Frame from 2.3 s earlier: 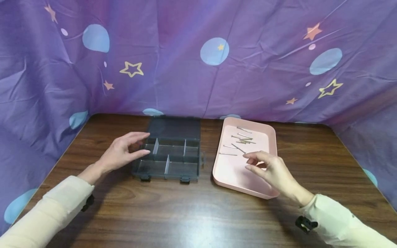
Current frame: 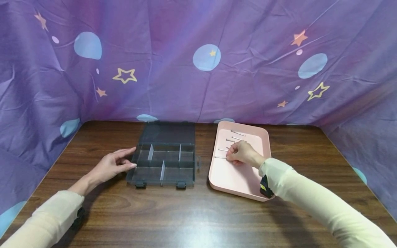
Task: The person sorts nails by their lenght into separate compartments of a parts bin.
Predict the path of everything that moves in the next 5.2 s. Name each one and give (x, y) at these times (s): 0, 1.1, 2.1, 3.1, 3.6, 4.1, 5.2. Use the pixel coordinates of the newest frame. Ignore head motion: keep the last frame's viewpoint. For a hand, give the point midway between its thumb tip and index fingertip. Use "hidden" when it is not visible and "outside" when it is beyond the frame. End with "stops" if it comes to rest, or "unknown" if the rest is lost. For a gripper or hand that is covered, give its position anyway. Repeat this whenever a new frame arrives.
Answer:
silver nail: (222, 158) (223, 157) (173, 148) (163, 156) (163, 158) (162, 152) (166, 152)
right hand: (233, 158) (235, 155) (186, 151) (176, 157) (176, 158) (178, 156) (230, 138)

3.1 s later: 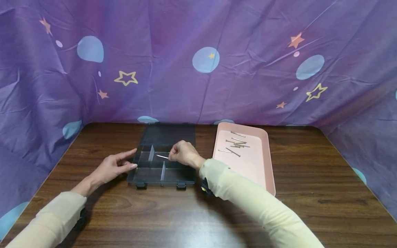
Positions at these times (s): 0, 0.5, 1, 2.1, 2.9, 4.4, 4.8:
right hand: (177, 158) (177, 159) (179, 157) (229, 139) (242, 151) stops

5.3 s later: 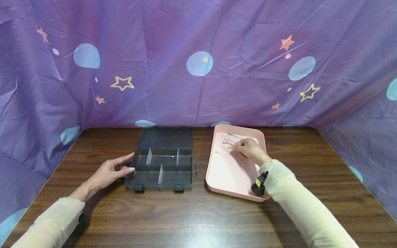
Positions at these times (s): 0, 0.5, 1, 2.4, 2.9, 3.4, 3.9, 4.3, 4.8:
silver nail: (229, 144) (216, 136) (190, 136) (164, 156) (164, 159) stops
right hand: (238, 149) (226, 141) (200, 142) (176, 158) (176, 159) (181, 150) (204, 139) (225, 139) (232, 146)

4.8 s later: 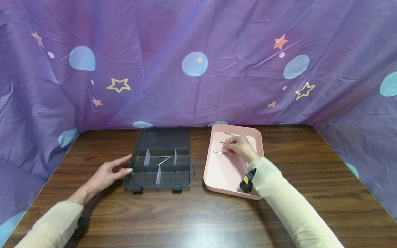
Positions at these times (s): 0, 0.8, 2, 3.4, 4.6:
silver nail: (220, 152) (220, 152) (219, 153) (221, 149) (202, 136)
right hand: (229, 145) (230, 151) (228, 153) (231, 150) (213, 140)

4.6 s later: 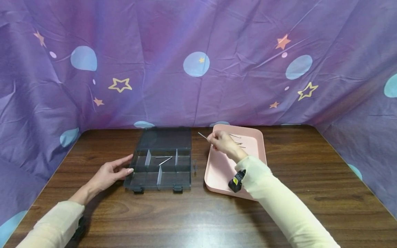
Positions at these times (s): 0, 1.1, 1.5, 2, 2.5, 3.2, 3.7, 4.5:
silver nail: (203, 136) (177, 144) (173, 147) (168, 150) (165, 154) (164, 158) stops
right hand: (214, 140) (189, 147) (184, 150) (179, 153) (177, 156) (177, 159) (177, 160) (179, 154)

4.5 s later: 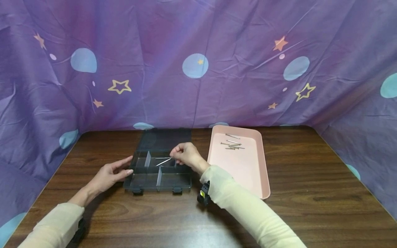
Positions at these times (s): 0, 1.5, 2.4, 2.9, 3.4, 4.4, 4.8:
right hand: (178, 155) (244, 139) (247, 144) (246, 147) stops

